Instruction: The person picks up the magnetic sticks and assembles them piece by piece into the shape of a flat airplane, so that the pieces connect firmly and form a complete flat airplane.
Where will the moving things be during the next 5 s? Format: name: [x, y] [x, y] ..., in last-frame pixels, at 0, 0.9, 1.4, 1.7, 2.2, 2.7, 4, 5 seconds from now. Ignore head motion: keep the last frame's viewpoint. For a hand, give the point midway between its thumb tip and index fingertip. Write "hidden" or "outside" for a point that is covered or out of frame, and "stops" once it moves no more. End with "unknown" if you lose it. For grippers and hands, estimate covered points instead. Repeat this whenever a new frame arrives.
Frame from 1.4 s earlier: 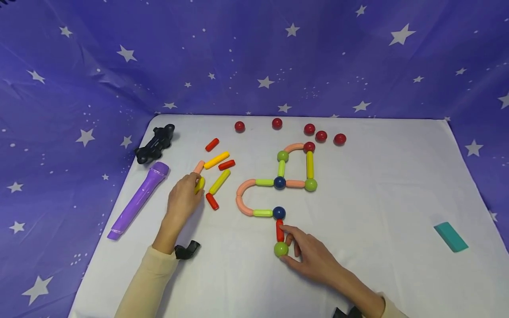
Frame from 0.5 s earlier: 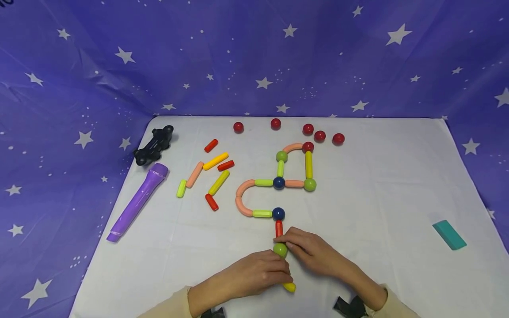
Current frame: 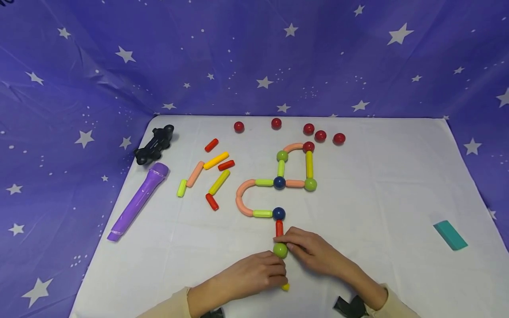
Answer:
red magnetic ball: [339, 139] [339, 139] [339, 139] [339, 139] [339, 139] [339, 139] [339, 139] [331, 220]
left hand: [281, 284] [268, 259] [275, 275] [275, 274] [278, 275] [278, 275] [279, 275] [283, 277]
right hand: [280, 245] [279, 251] [278, 252] [278, 252] [278, 252] [277, 251] [338, 147] [327, 222]

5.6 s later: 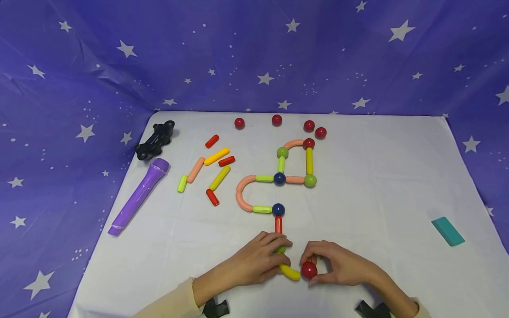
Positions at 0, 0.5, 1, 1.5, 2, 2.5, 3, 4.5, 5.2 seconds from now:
long pink magnetic stick: [196, 170] [196, 170] [196, 170] [196, 170] [198, 168] [210, 161] [292, 223] [310, 242] [310, 239]
left hand: [286, 270] [288, 270] [288, 269] [218, 178] [194, 170] [206, 164] [294, 229] [314, 249] [303, 234]
right hand: [305, 275] [305, 275] [304, 277] [304, 277] [307, 275] [307, 274] [311, 275] [328, 264] [315, 266]

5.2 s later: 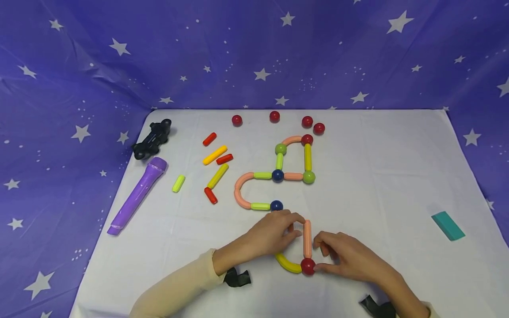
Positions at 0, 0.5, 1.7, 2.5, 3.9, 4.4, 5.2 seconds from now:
red magnetic ball: [319, 129] [319, 129] [319, 129] [318, 131] [311, 208] stops
left hand: [301, 231] [281, 231] [282, 231] [282, 231] [315, 250] [314, 250] [306, 242]
right hand: [313, 263] [302, 268] [317, 218] [317, 134] [311, 212] stops

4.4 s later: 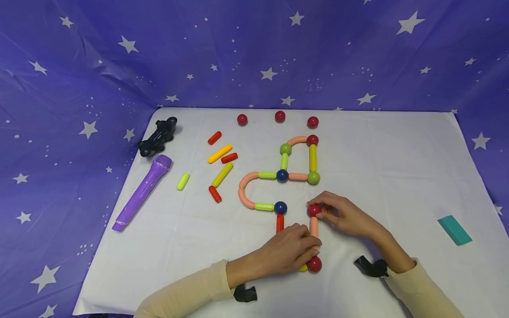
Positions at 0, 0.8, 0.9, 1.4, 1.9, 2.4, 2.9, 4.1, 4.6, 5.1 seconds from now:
short red magnetic stick: [230, 158] [230, 158] [230, 158] [230, 158] [233, 158] [234, 156] [291, 190] [300, 210] stops
left hand: [319, 251] [311, 243] [298, 227] [230, 160] [231, 159] [232, 157] [293, 192] [303, 214] [288, 195] [259, 178]
right hand: [312, 213] [313, 213] [313, 213] [315, 214] [313, 215] [314, 214] [314, 213] [313, 213] [315, 212] [320, 189]

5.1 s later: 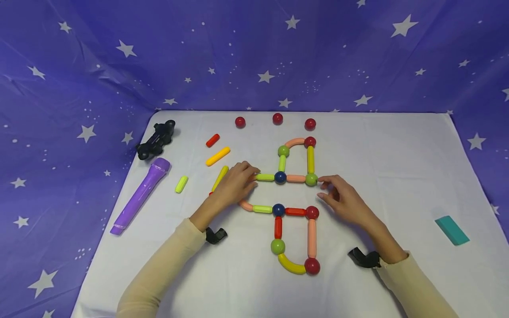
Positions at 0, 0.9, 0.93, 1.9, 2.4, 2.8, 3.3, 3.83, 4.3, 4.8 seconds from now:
long orange-yellow magnetic stick: [218, 156] [218, 156] [218, 156] [218, 156] [218, 156] [218, 156] [218, 155] [228, 154] [261, 163] [319, 189]
left hand: [257, 179] [257, 177] [257, 177] [256, 178] [252, 175] [230, 160] [214, 157] [224, 157] [258, 165] [315, 188]
right hand: [317, 191] [308, 178] [308, 178] [307, 180] [315, 179] [324, 177] [324, 177] [323, 177] [324, 176] [346, 173]

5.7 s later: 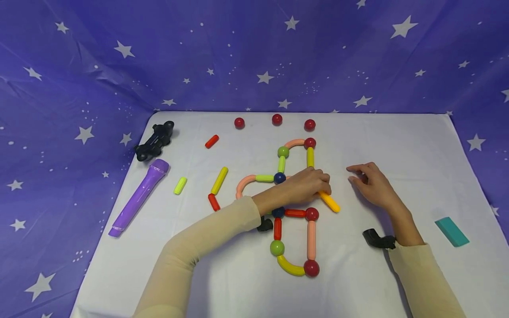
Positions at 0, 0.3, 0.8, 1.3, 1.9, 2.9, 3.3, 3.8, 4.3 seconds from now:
long yellow magnetic stick: [220, 181] [220, 181] [220, 181] [220, 181] [220, 181] [219, 182] [224, 180] [232, 171] [271, 159]
left hand: [326, 196] [327, 195] [317, 187] [233, 163] [215, 163] [215, 164] stops
right hand: [350, 174] [350, 174] [350, 175] [336, 174] [264, 187] [224, 191] [229, 187] [236, 181] [276, 170]

